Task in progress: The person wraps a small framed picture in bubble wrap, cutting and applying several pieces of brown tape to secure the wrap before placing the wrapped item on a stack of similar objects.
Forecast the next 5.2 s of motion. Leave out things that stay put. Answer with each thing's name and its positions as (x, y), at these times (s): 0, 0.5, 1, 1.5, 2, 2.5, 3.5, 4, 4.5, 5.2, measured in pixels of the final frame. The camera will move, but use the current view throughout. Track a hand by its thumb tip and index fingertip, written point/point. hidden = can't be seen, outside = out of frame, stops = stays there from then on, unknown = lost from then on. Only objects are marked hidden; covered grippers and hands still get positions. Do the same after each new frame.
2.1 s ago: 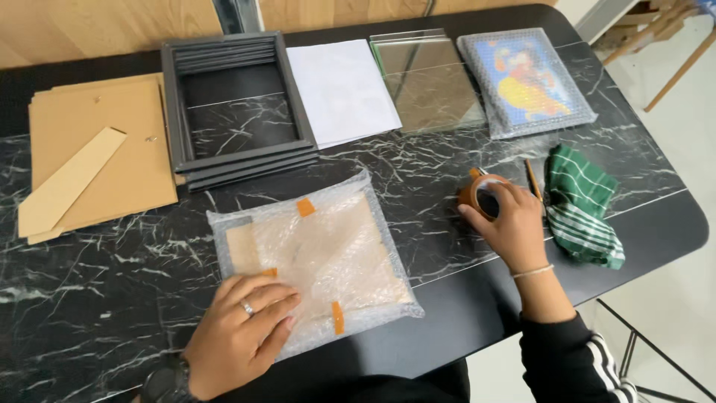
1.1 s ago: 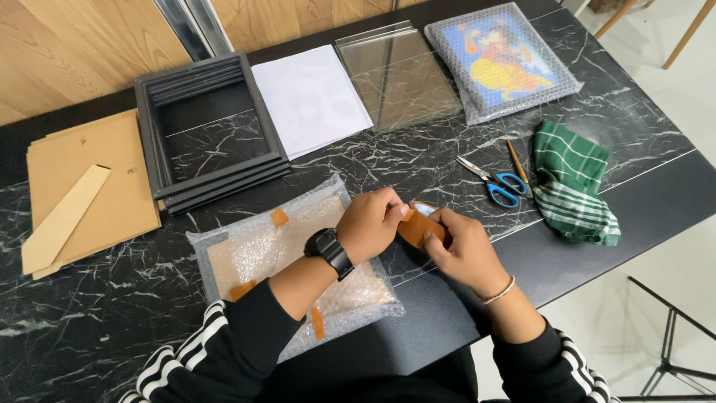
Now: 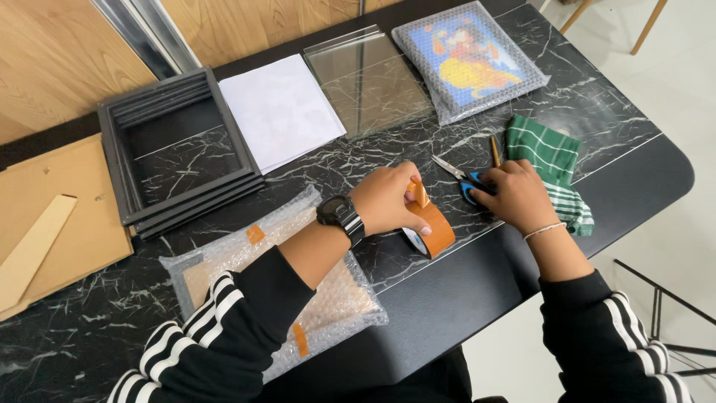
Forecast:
brown tape roll: (428, 229) (433, 225) (431, 225) (432, 224) (431, 224) (431, 224) (433, 226) (428, 225) (417, 237) (443, 225)
blue-handled scissors: (468, 181) (479, 176) (453, 165) (450, 170) (489, 186) (461, 178) (456, 180) (461, 170) (477, 179) (453, 193)
left hand: (426, 235)/(415, 185) (433, 233)/(427, 175) (431, 233)/(429, 174) (431, 229)/(430, 180) (429, 233)/(431, 177) (428, 234)/(430, 177) (430, 237)/(429, 175) (430, 235)/(420, 165) (436, 237)/(416, 173) (290, 232)/(298, 213)
right hand: (472, 194)/(484, 182) (455, 197)/(470, 174) (423, 189)/(443, 167) (423, 189)/(442, 166) (507, 217)/(496, 197) (480, 199)/(469, 185) (472, 193)/(470, 185) (466, 186)/(481, 177) (492, 200)/(492, 179) (451, 234)/(459, 215)

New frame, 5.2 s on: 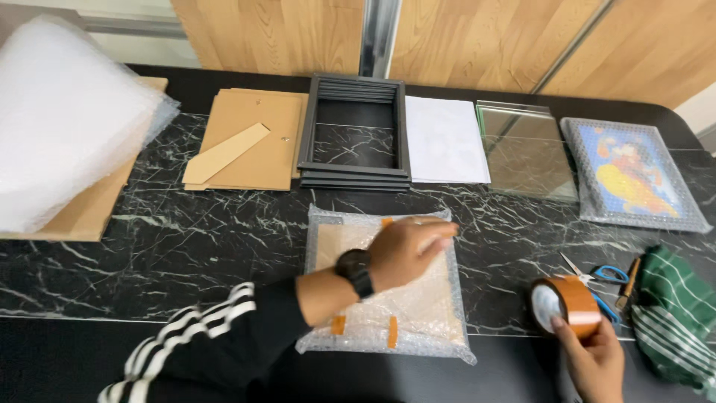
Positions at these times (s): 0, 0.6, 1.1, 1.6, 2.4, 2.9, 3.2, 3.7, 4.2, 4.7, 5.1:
brown tape roll: (564, 307) (540, 278) stops
small piece of brown tape: hidden (330, 213) (343, 217) (341, 214) (360, 211) (340, 228) stops
left hand: (447, 240)/(456, 228) (331, 206)/(341, 193) (339, 222)/(348, 197) (338, 219)/(343, 187) (346, 243)/(347, 223) (334, 243)/(338, 227) (333, 245)/(336, 230) (333, 245)/(333, 230) (332, 245)/(330, 231) (331, 220)/(327, 205) (326, 236)/(315, 232)
right hand: (559, 320)/(572, 307) (512, 299)/(532, 281) (378, 244)/(384, 226) (349, 213)/(347, 211) (369, 207)/(370, 210) (349, 224)/(348, 225) (348, 225)/(344, 223) (342, 225)/(341, 219) (340, 256)/(337, 232) (436, 224)/(450, 213) (443, 252)/(452, 259)

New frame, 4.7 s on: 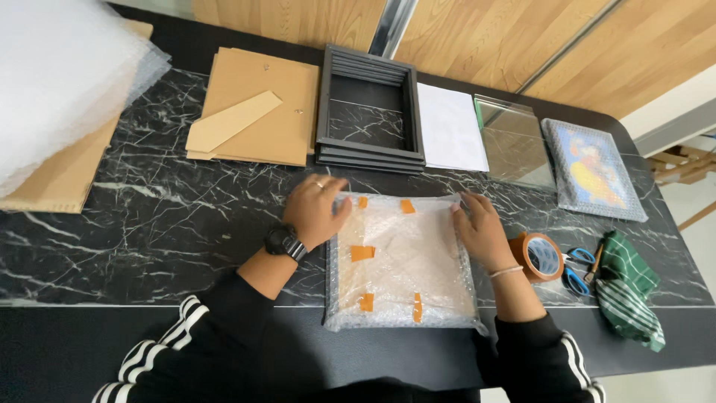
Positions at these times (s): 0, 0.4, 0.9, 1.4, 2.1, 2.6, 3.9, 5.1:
bubble-wrapped husky picture frame: (401, 260) (398, 259) (423, 250) (397, 265) (399, 267) (402, 265) (509, 264) (616, 174)
left hand: (351, 198)/(346, 182) (346, 213)/(330, 210) (350, 258)/(371, 258) (304, 291)/(342, 270) (363, 219)/(356, 186) (357, 298)/(337, 255) (483, 176)/(481, 166) (605, 184)/(574, 171)
right hand: (453, 205)/(460, 196) (454, 232)/(459, 239) (519, 253)/(512, 274) (483, 299)/(470, 291) (430, 222)/(438, 194) (451, 303)/(471, 262) (553, 320)/(528, 295) (647, 207)/(638, 208)

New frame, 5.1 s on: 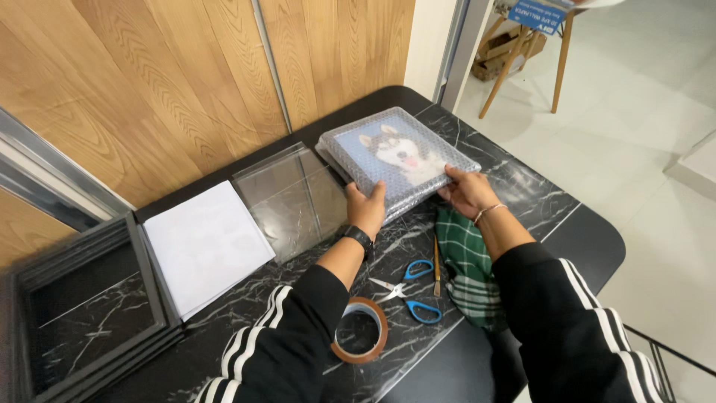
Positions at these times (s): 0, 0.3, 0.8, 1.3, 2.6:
right hand: (444, 165)/(442, 169) (439, 167)/(442, 172) (436, 165)/(449, 176) (458, 155)/(462, 156) (427, 142)/(446, 136)

